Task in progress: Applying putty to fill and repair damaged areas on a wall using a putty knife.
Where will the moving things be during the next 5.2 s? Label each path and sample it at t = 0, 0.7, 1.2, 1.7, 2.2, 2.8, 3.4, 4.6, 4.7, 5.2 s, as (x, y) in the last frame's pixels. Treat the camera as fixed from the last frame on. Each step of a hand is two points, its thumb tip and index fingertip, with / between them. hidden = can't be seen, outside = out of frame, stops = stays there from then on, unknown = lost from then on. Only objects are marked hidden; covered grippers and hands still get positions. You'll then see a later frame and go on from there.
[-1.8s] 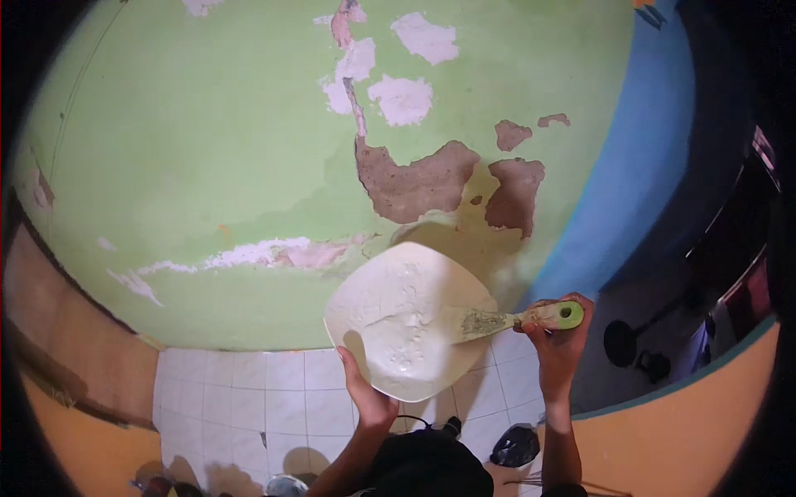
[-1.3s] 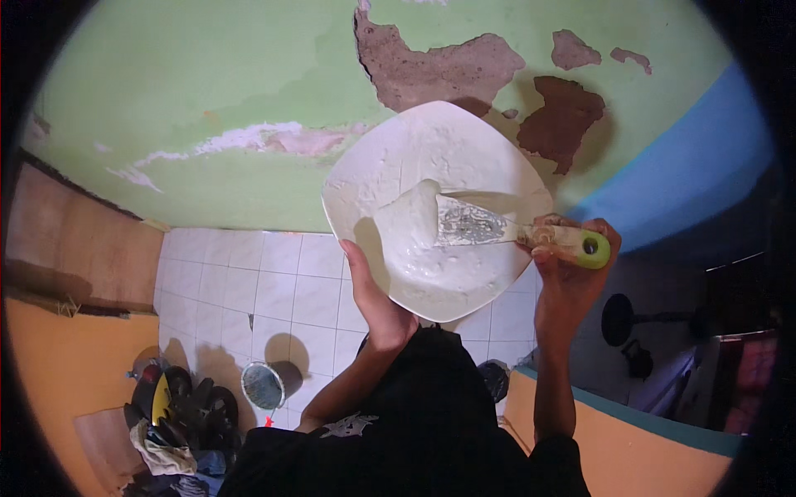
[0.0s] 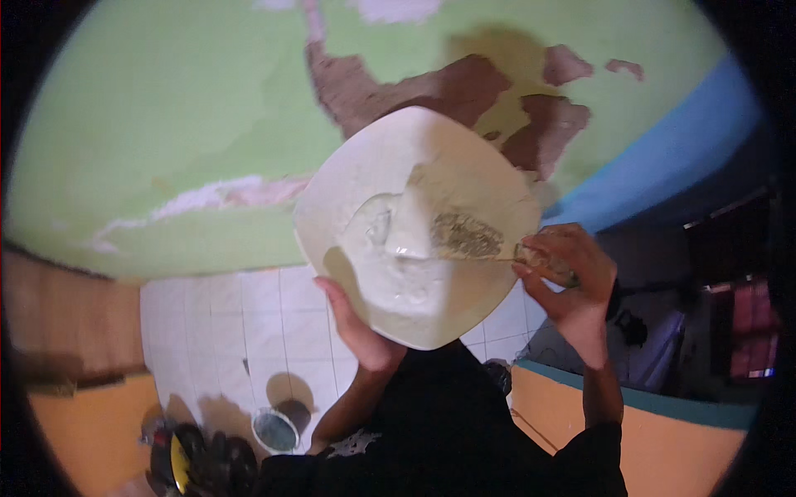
white square plate of putty: (418, 226) (435, 187) (468, 175) (480, 180) (487, 172) (487, 172) (497, 181) (534, 174) (532, 174) (526, 177)
green-handled putty knife: (507, 251) (535, 198) (561, 166) (567, 158) (567, 90) (571, 96) (577, 98) (602, 83) (609, 89) (596, 81)
left hand: (312, 282)/(352, 238) (358, 241)/(369, 208) (419, 235)/(409, 204) (436, 243)/(423, 209) (449, 233)/(434, 197) (461, 230)/(441, 204) (473, 236)/(454, 212) (536, 218)/(524, 201) (534, 220)/(521, 203) (546, 228)/(536, 215)
right hand: (526, 261)/(540, 237) (547, 208)/(556, 191) (575, 177)/(587, 164) (580, 167)/(588, 149) (581, 108)/(578, 103) (585, 104)/(577, 104) (592, 108)/(584, 107) (620, 89)/(614, 87) (627, 95)/(621, 93) (616, 88)/(609, 85)

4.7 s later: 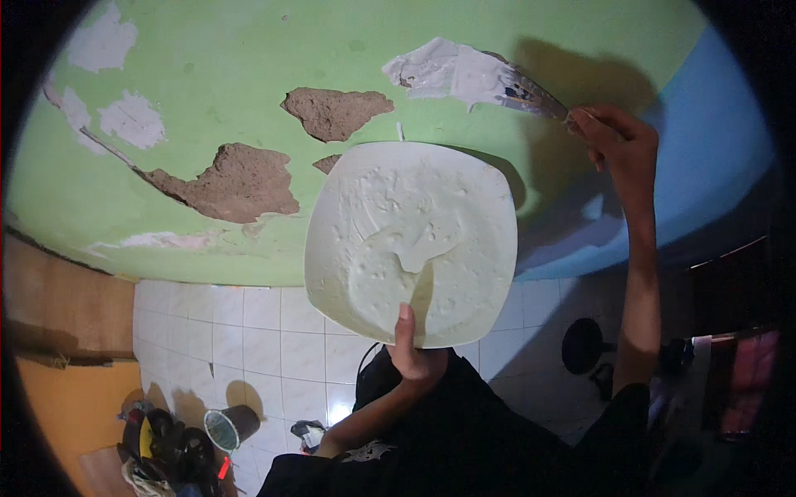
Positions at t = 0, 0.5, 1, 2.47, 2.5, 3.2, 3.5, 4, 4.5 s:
green-handled putty knife: (550, 107) (522, 97) (548, 122) (508, 122) (507, 123) (473, 132) (475, 158) (516, 161) (517, 91)
left hand: (386, 310)/(402, 278) (426, 314)/(436, 288) (414, 309)/(417, 273) (387, 314)/(394, 289) (389, 314)/(395, 289) (378, 314)/(384, 285) (378, 318)/(384, 288) (374, 320)/(381, 290) (408, 330)/(378, 307)
right hand: (578, 114)/(574, 113) (554, 104)/(550, 100) (578, 130)/(576, 123) (537, 123)/(540, 111) (534, 122)/(537, 109) (496, 132)/(502, 122) (503, 159)/(505, 146) (542, 173)/(545, 163) (544, 102)/(544, 79)

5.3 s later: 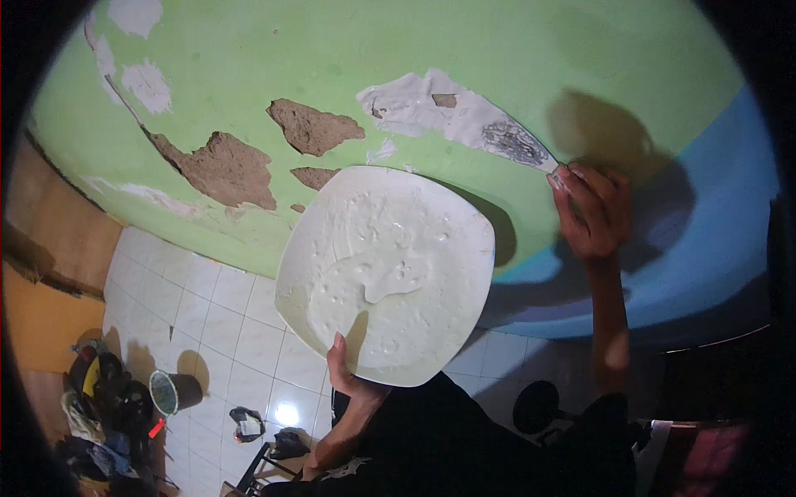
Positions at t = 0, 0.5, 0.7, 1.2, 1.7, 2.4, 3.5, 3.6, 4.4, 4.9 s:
white square plate of putty: (386, 276) (385, 275) (387, 276) (377, 279) (342, 299) (251, 313) (248, 314) (248, 317) (250, 313) (241, 318)
green-handled putty knife: (541, 159) (505, 143) (534, 160) (494, 151) (493, 196) (425, 243) (410, 214) (410, 209) (430, 192) (435, 175)
left hand: (357, 348)/(338, 322) (340, 343)/(351, 312) (336, 338)/(356, 308) (322, 343)/(336, 311) (309, 366)/(306, 344) (221, 384)/(202, 365) (222, 381)/(200, 360) (202, 377)/(200, 355) (219, 379)/(203, 352) (203, 376)/(208, 350)
right hand: (559, 182)/(564, 174) (526, 166)/(530, 155) (550, 182)/(557, 172) (518, 169)/(522, 162) (531, 216)/(518, 205) (415, 261)/(433, 255) (396, 231)/(418, 227) (397, 228)/(418, 223) (439, 218)/(434, 205) (452, 197)/(473, 195)

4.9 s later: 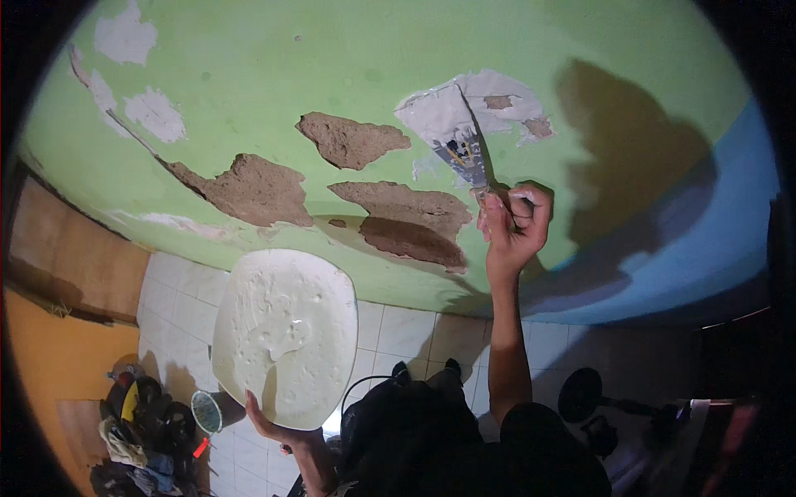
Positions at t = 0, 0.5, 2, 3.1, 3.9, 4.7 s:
white square plate of putty: (285, 338) (287, 336) (299, 327) (297, 325) (298, 328) (292, 333)
green-handled putty knife: (474, 175) (493, 189) (536, 172) (574, 158) (572, 100) (445, 110)
left hand: (248, 399)/(253, 372) (248, 398)/(254, 368) (252, 383)/(259, 356) (249, 379)/(263, 351) (258, 385)/(266, 353) (249, 384)/(260, 355)
right hand: (493, 196)/(515, 192) (508, 212)/(528, 210) (542, 198)/(557, 193) (595, 186)/(613, 175) (617, 116)/(627, 69) (443, 127)/(429, 42)

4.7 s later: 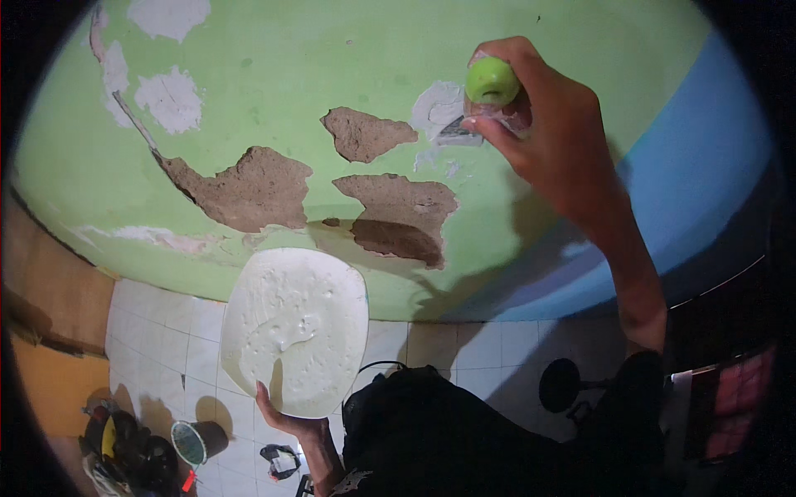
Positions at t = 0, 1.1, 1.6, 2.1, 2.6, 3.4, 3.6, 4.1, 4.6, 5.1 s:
white square plate of putty: (295, 332) (310, 343) (311, 336) (309, 334) (315, 331) (324, 328) (326, 327) (331, 321) (359, 303) (380, 325)
green-handled putty knife: (479, 103) (513, 33) (492, 62) (461, 86) (555, 78) (544, 82) (590, 65) (586, 67) (524, 147) (453, 194)
left hand: (257, 387)/(260, 360) (285, 410)/(277, 378) (285, 405)/(280, 375) (283, 402)/(280, 372) unknown
right hand: (471, 116)/(479, 58) outside (496, 56)/outside (467, 81)/(448, 1) (553, 73)/(575, 8) (553, 72)/(567, 32) (618, 60)/(646, 22) (613, 61)/(640, 27) (558, 124)/(575, 80) (461, 166)/(473, 119)

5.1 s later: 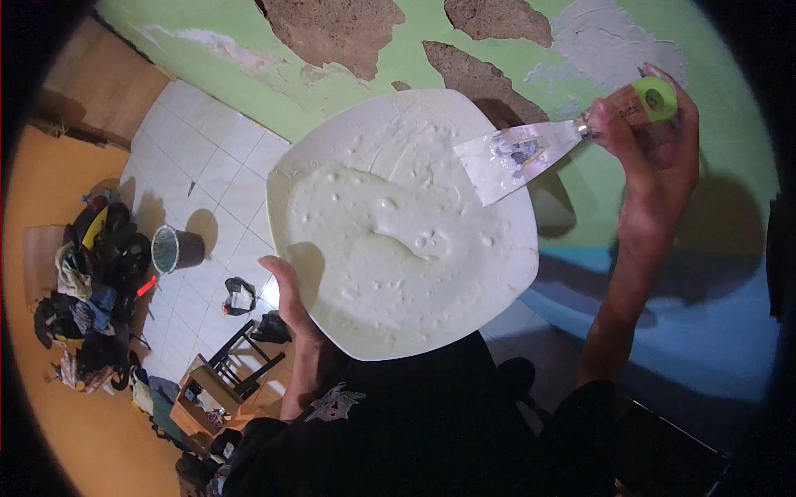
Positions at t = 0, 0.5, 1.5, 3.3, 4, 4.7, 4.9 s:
white square plate of putty: (402, 224) (399, 221) (406, 222) (411, 205) (398, 200) (403, 205) (418, 210)
green-handled putty knife: (572, 133) (522, 174) (525, 224) (569, 217) (635, 186) (648, 211) (656, 163)
left hand: (264, 260)/(296, 238) (262, 243)/(299, 228) (269, 239)/(300, 223) (264, 235)/(317, 198) (258, 236)/(303, 197) (263, 232)/(313, 194) (270, 225)/(324, 190)
right hand: (603, 109)/(640, 75) (551, 163)/(578, 138) (541, 246)/(552, 217) (579, 244)/(572, 232) (633, 206)/(626, 194) (638, 232)/(668, 235) (659, 200)/(677, 189)

